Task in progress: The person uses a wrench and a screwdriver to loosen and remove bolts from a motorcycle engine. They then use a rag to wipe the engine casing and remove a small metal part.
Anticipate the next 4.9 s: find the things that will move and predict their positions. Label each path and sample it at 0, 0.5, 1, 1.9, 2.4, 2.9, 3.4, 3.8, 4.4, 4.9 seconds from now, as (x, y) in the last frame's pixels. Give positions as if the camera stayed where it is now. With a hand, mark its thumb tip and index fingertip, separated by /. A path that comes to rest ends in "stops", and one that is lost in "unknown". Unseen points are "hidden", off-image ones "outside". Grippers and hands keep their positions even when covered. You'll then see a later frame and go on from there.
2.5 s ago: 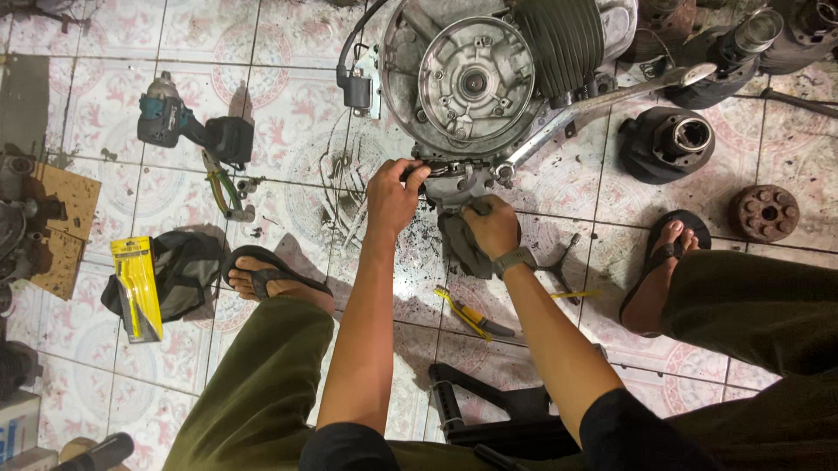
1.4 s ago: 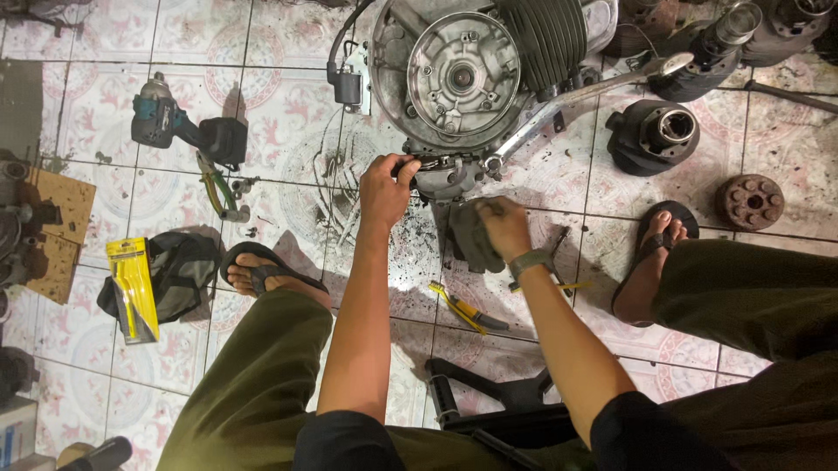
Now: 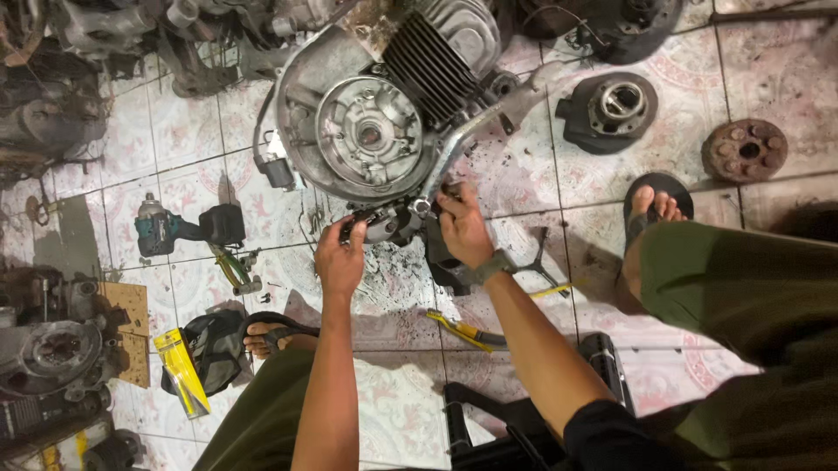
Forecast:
dark grey rag: (441, 242) (458, 203) (451, 187) (460, 183) (469, 169) (456, 175) (464, 194) (454, 198) (444, 195) (444, 202)
scooter engine with kick-start lever: (390, 120) (390, 111) (391, 115) (394, 112) (387, 111) (371, 113) stops
left hand: (360, 221)/(351, 218) (365, 222)/(356, 222) (366, 220)/(352, 222) (364, 221)/(354, 222) (364, 225)/(351, 220) (363, 222)/(349, 217) (362, 219)/(350, 218) (377, 196)/(368, 187) (399, 180)/(396, 180) (413, 211)/(414, 213)
right hand: (446, 207)/(435, 191) (471, 179)/(460, 159) (449, 199)/(442, 187) (465, 181)/(459, 174) (453, 167)/(449, 163) (443, 179)/(441, 193) (471, 187)/(456, 183) (465, 191)/(451, 179) (450, 185)/(444, 169) (438, 187)/(440, 173)

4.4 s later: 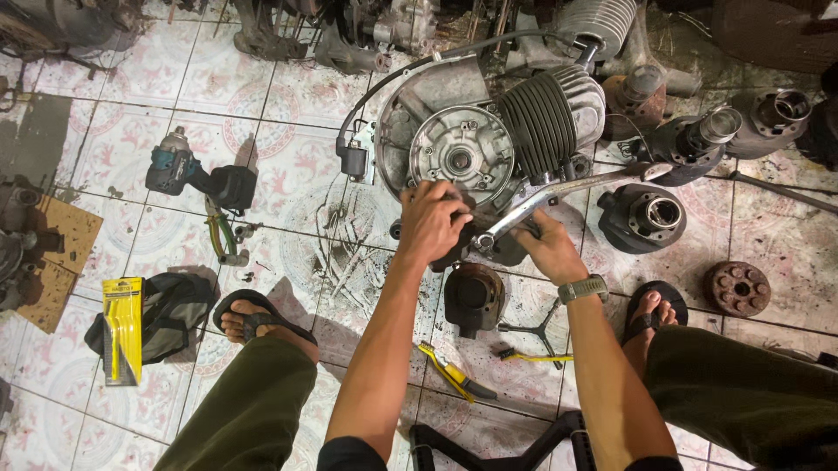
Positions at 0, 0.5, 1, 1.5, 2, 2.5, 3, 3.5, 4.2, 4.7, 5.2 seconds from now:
dark grey rag: (504, 246) (500, 252) stops
left hand: (468, 217)/(463, 216) (467, 250)/(466, 252) (475, 259)/(475, 264) (469, 251)/(472, 259) (469, 254)/(474, 258) (470, 249)/(475, 255) (473, 258)/(477, 269) (473, 253)/(476, 262) (476, 250)/(478, 259) (471, 249)/(477, 258) (476, 254)/(478, 261)
right hand: (514, 239)/(510, 224) (501, 237)/(504, 225) (508, 239)/(514, 225) (509, 257)/(517, 238) (506, 240)/(517, 218) (508, 257)/(504, 248) (506, 248)/(503, 242) (507, 247)/(504, 243) (508, 254)/(507, 257) (503, 261)/(500, 253) (506, 257)/(507, 233)

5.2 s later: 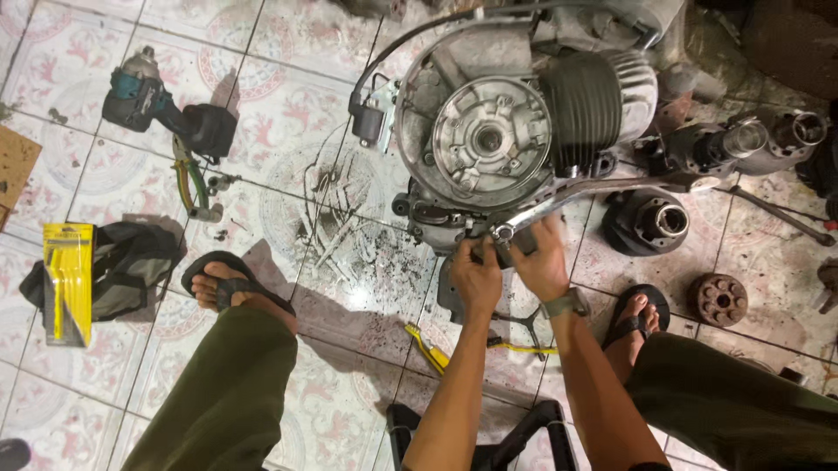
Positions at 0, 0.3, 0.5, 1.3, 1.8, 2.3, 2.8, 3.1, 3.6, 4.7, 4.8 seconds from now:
dark grey rag: (515, 246) (513, 246) (511, 247) (517, 242) (516, 247) (515, 250) (492, 259) (533, 251) (533, 247) (517, 248) (517, 249)
left hand: (490, 240)/(490, 248) (479, 234)/(481, 238) (480, 233)/(482, 236) (491, 238)/(493, 227) (493, 237)/(494, 220) (492, 234)/(496, 245) (445, 245)/(452, 234) (417, 209)/(406, 197) (432, 217)/(421, 209) (485, 240)/(488, 226) (488, 239)/(487, 230)
right hand: (515, 245)/(521, 220) (498, 238)/(519, 211) (505, 237)/(513, 218) (512, 242)/(517, 235) (516, 242)/(516, 222) (521, 242)/(519, 241) (511, 267)/(524, 266) (540, 254)/(550, 249) (530, 248)/(530, 233) (525, 242)/(524, 220) (526, 241)/(526, 216)

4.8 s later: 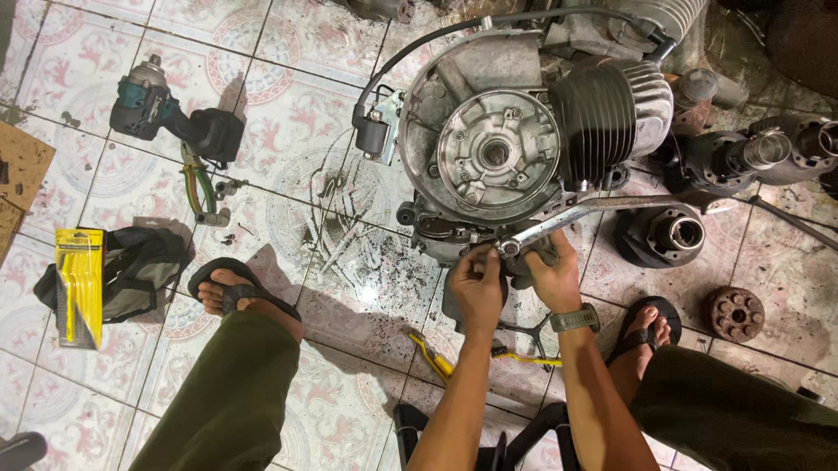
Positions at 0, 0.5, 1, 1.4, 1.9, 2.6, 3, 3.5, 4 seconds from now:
left hand: (492, 254)/(491, 244) (496, 256)/(497, 228) (496, 259)/(489, 238) (496, 257)/(493, 230) (496, 258)/(492, 231) (500, 260)/(496, 229) (503, 263)/(491, 274) (518, 293)/(502, 278) (427, 247)/(408, 236)
right hand: (531, 254)/(532, 228) (526, 257)/(527, 234) (524, 256)/(523, 236) (524, 256)/(524, 237) (524, 255)/(524, 233) (527, 257)/(529, 237) (534, 254)/(534, 234) (523, 260)/(523, 252) (530, 264)/(529, 260)

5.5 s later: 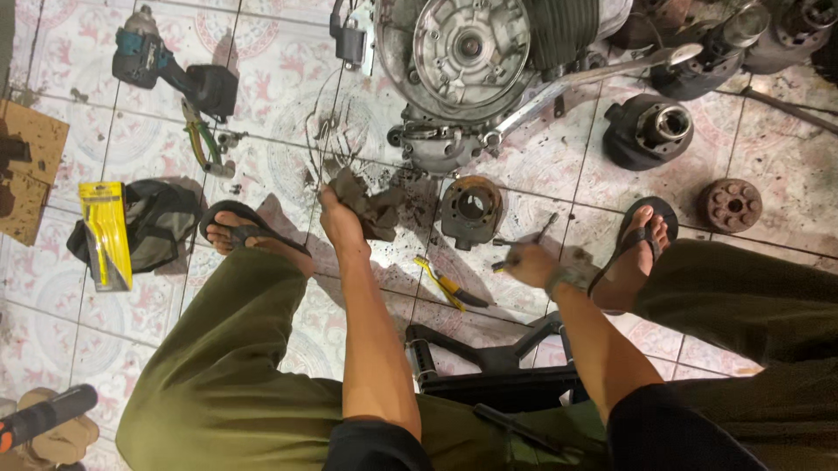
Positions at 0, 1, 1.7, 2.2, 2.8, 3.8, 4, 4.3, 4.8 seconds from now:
dark grey rag: (368, 204) (369, 198) (399, 139) (401, 141) (402, 142) (399, 136) (398, 135) (398, 140) (400, 142)
yellow wire brush: (440, 283) (439, 262) (496, 169) (495, 169) (497, 173) (500, 171) (495, 169) (493, 173) (502, 177)
left hand: (321, 188)/(336, 194) (319, 189)/(332, 196) (414, 134)/(390, 129) (417, 135)/(392, 130) stops
right hand: (503, 265)/(503, 261) (449, 277)/(451, 263) (499, 180)/(502, 188) (499, 176)/(505, 184) (501, 179)/(505, 188) (506, 187)/(507, 196) (503, 182)/(499, 193) (502, 180)/(496, 195) (505, 181)/(507, 195)

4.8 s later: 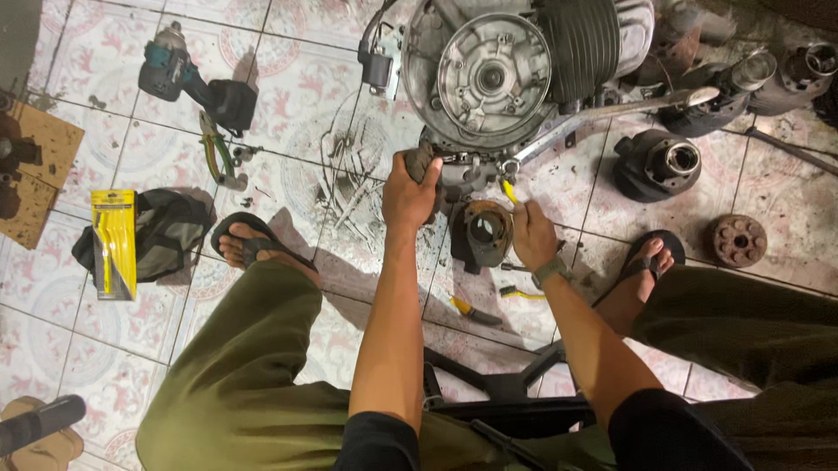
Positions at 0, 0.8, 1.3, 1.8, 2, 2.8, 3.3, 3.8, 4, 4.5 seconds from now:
yellow wire brush: (515, 200) (515, 190) (520, 198) (517, 196) (510, 196) (521, 202) (508, 192) (503, 207) (490, 215) (469, 223)
right hand: (517, 204)/(519, 218) (522, 196)/(532, 203) (524, 202)/(530, 210) (521, 201)/(524, 210) (517, 198)/(519, 209) (521, 204)/(525, 215) (514, 198)/(517, 209) (509, 212)/(510, 213) (491, 215)/(486, 211) (473, 207)/(464, 212)

